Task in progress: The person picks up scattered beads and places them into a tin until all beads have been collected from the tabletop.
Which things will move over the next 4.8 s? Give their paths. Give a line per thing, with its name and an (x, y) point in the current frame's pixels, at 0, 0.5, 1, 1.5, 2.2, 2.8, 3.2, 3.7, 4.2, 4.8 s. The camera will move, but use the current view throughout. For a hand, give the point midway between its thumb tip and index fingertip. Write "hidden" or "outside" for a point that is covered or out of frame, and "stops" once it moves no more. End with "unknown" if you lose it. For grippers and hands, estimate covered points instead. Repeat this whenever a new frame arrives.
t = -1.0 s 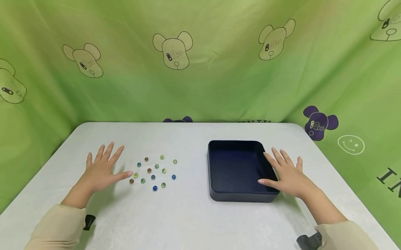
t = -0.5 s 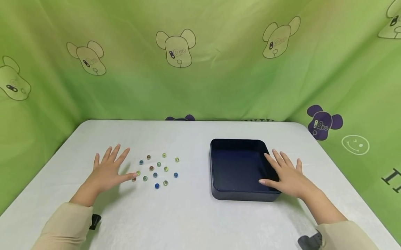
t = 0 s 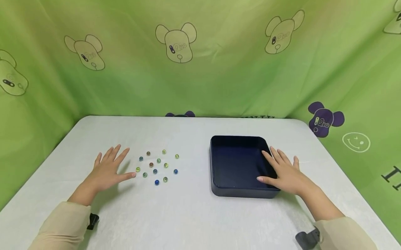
left hand: (143, 161) (142, 164) (142, 165) (142, 166) (143, 172) stops

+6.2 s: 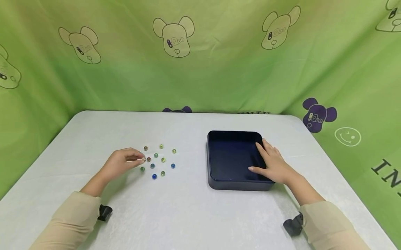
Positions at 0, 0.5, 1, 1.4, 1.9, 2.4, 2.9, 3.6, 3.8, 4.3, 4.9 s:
reddish-brown glass marble: (144, 159) (151, 155) (160, 152) (167, 151) (174, 150) (184, 151) (194, 154) (206, 155) (209, 155) (216, 158) (222, 159)
left hand: (155, 159) (161, 156) (171, 153) (178, 152) (184, 151) (194, 152) (204, 155) (216, 156) (219, 157) (226, 159) (233, 160)

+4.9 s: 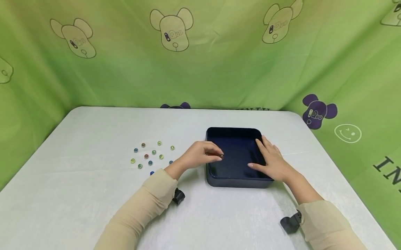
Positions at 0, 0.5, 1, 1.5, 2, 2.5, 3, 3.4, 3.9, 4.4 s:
reddish-brown glass marble: (222, 156) (226, 156) (227, 163) (225, 168) (224, 168) (224, 168) (227, 163) (229, 158) (234, 150) (234, 150)
left hand: (232, 158) (237, 158) (239, 164) (238, 167) (236, 168) (237, 168) (240, 160) (238, 158) (232, 157) (221, 155)

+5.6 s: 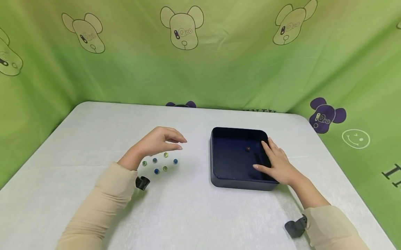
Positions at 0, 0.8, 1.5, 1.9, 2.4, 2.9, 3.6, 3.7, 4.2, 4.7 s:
left hand: (194, 146) (175, 144) (160, 147) (153, 150) (150, 154) (147, 156) stops

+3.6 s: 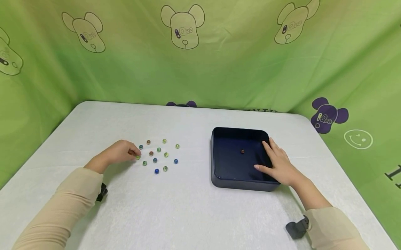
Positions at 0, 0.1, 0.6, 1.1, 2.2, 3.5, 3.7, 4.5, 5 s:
yellow-green glass marble: (138, 157) (138, 157) (138, 157) (138, 157) (143, 153) (172, 149) (177, 148) (196, 147) (208, 149)
left hand: (148, 158) (148, 158) (148, 158) (148, 158) (155, 154) (183, 150) (188, 149) (206, 148) (219, 150)

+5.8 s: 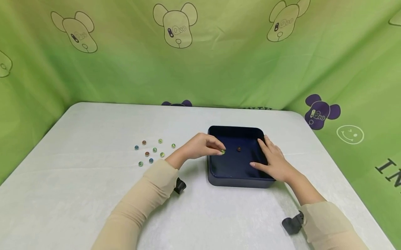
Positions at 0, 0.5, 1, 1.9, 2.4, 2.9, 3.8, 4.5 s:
yellow-green glass marble: (223, 151) (228, 152) (233, 153) (229, 161) (227, 162) (231, 158) stops
left hand: (233, 152) (239, 154) (246, 155) (244, 162) (242, 163) (246, 156) (235, 151) (215, 150)

